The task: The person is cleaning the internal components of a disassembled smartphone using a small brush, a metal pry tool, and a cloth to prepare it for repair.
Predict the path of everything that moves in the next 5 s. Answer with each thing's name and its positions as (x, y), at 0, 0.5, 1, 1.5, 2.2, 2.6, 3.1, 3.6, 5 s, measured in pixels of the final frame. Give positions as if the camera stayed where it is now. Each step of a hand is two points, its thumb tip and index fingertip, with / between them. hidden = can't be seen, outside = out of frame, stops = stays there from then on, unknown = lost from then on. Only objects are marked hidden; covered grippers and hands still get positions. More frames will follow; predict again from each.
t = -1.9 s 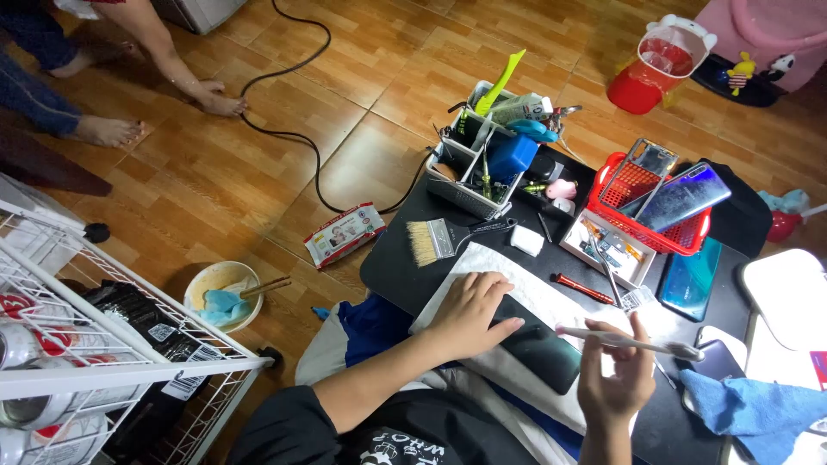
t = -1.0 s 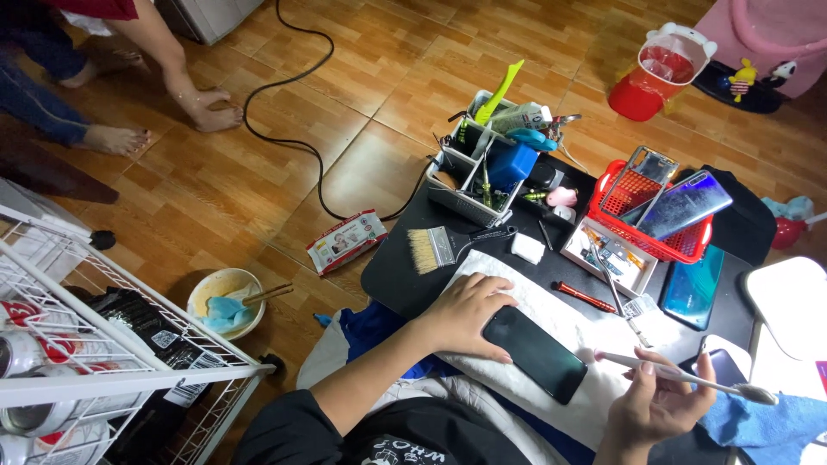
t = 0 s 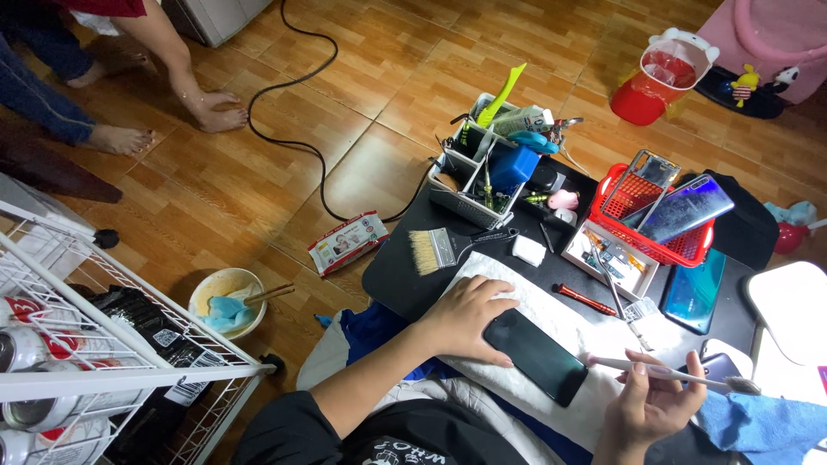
white toothbrush: (673, 375) (670, 372) (667, 371) (661, 355) (661, 354) (651, 349) (645, 348) (644, 361) (612, 416)
right hand: (646, 362)/(687, 355) (642, 361)/(678, 352) (639, 362)/(668, 347) (615, 350)/(628, 342) (612, 350)/(629, 360) (605, 352)/(619, 349) (599, 355)/(614, 352) (590, 360)/(607, 366) (564, 399)/(573, 408)

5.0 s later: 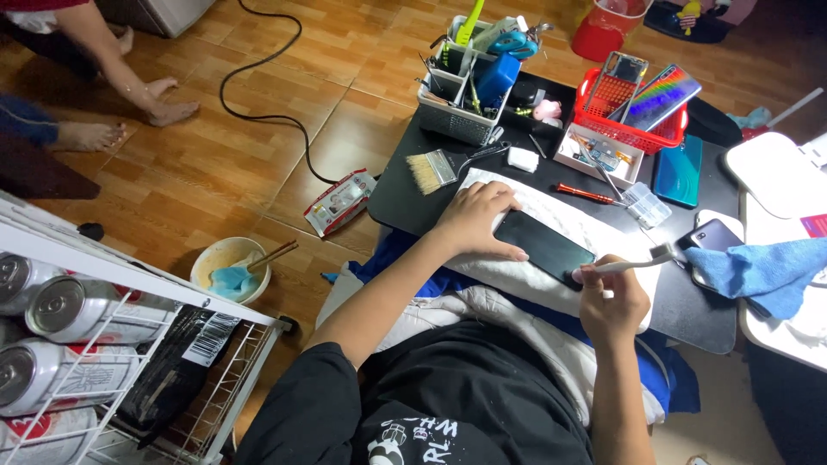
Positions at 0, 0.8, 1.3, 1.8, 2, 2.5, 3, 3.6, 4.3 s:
white toothbrush: (627, 265) (607, 260) (607, 234) (613, 217) (617, 217) (616, 220) (619, 219) (630, 216) (630, 224)
right hand: (580, 264)/(590, 270) (570, 263)/(576, 266) (569, 249)/(578, 252) (584, 231)/(589, 235) (587, 230)/(591, 233) (590, 229)/(594, 232) (586, 228)/(595, 228) (593, 225)/(603, 225) (586, 228)/(592, 222)

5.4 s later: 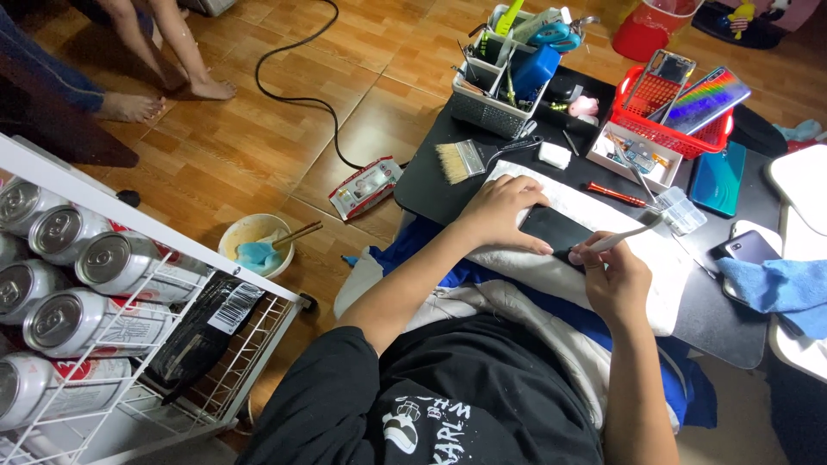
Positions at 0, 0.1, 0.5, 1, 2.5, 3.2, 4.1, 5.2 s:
white toothbrush: (619, 238) (617, 236) (606, 227) (607, 209) (612, 212) (613, 208) (620, 216) (613, 228)
left hand: (547, 253)/(548, 206) (547, 254)/(548, 205) (547, 253)/(548, 204) (548, 253)/(547, 206) (556, 253)/(568, 217) (562, 251)/(564, 224) (579, 240)/(559, 221) (588, 236)/(557, 223)
right hand: (585, 246)/(585, 245) (586, 242)/(586, 244) (579, 241)/(581, 241) (577, 232)/(584, 230) (577, 226)/(579, 228) (574, 225)/(580, 229) (578, 220)/(583, 217) (583, 218)/(584, 218)

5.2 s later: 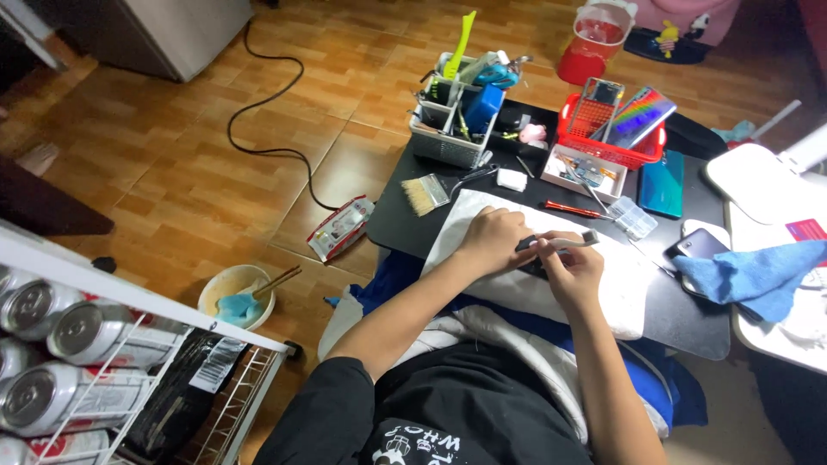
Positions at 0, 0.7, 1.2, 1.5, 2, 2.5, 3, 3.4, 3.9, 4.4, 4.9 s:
white toothbrush: (569, 243) (564, 243) (553, 246) (556, 239) (549, 203) (570, 190) (577, 201) (567, 215) (580, 224) (595, 218) (574, 216)
left hand: (549, 253)/(521, 244) (544, 244)/(524, 244) (540, 244)/(520, 244) (535, 243)/(517, 236) (530, 277)/(526, 242) (540, 278)/(526, 236) stops
right hand: (539, 236)/(541, 236) (544, 238)/(540, 236) (536, 241)/(533, 237) (533, 242)/(536, 236) (532, 236)/(541, 230) (536, 222)/(550, 226) (540, 221)/(549, 223) (558, 216)/(550, 214) (594, 211)/(555, 233) (608, 213)/(556, 227) (570, 225)/(563, 224)

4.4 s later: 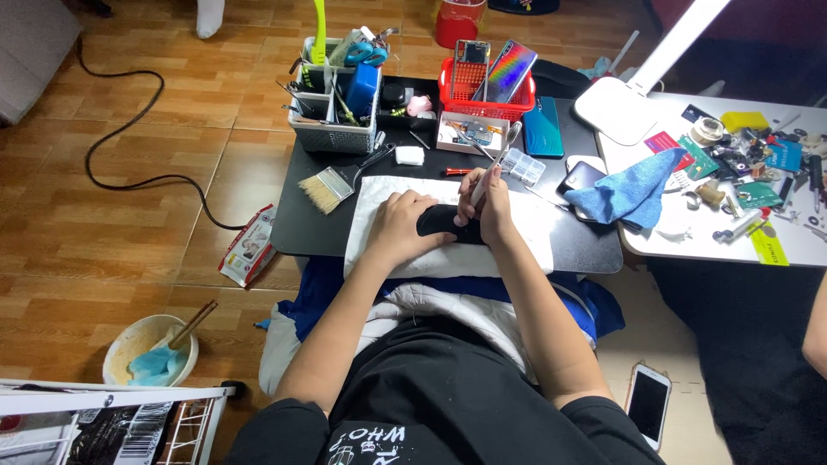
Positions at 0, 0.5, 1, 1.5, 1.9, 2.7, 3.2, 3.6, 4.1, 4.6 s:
white toothbrush: (490, 173) (471, 176) (496, 190) (521, 212) (556, 214) (503, 152) (456, 157) (459, 174) (459, 203) (452, 203)
left hand: (452, 240)/(437, 205) (453, 241)/(437, 203) (448, 237)/(436, 203) (455, 240)/(436, 200) (423, 248)/(408, 197) (422, 246)/(407, 203) stops
right hand: (499, 166)/(459, 190) (469, 186)/(464, 186) (501, 193)/(475, 201) (535, 205)/(502, 210) (547, 209)/(526, 213) (474, 143)/(473, 178) (437, 149)/(430, 183) (439, 158)/(432, 197) (436, 181)/(430, 223) (425, 187)/(424, 225)

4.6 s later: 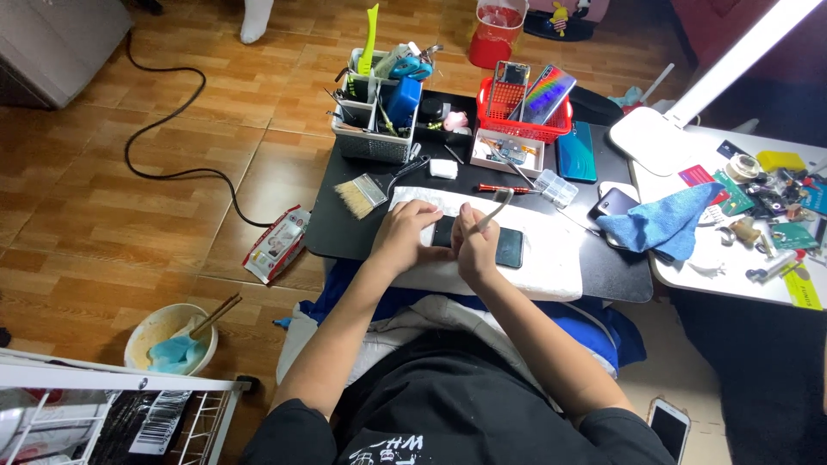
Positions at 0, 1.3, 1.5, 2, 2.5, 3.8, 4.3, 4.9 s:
white toothbrush: (488, 217) (477, 217) (476, 210) (461, 201) (456, 206) (469, 181) (486, 183) (473, 187)
left hand: (455, 258)/(442, 217) (455, 254)/(442, 217) (454, 255)/(442, 219) (449, 251)/(443, 233) (446, 255)/(436, 237) (463, 261)/(445, 218) stops
right hand: (464, 199)/(458, 237) (460, 203)/(465, 234) (457, 200)/(463, 229) (443, 199)/(456, 222) (437, 198)/(449, 223) (455, 160)/(467, 188) (477, 159)/(484, 189) (453, 162)/(461, 197)

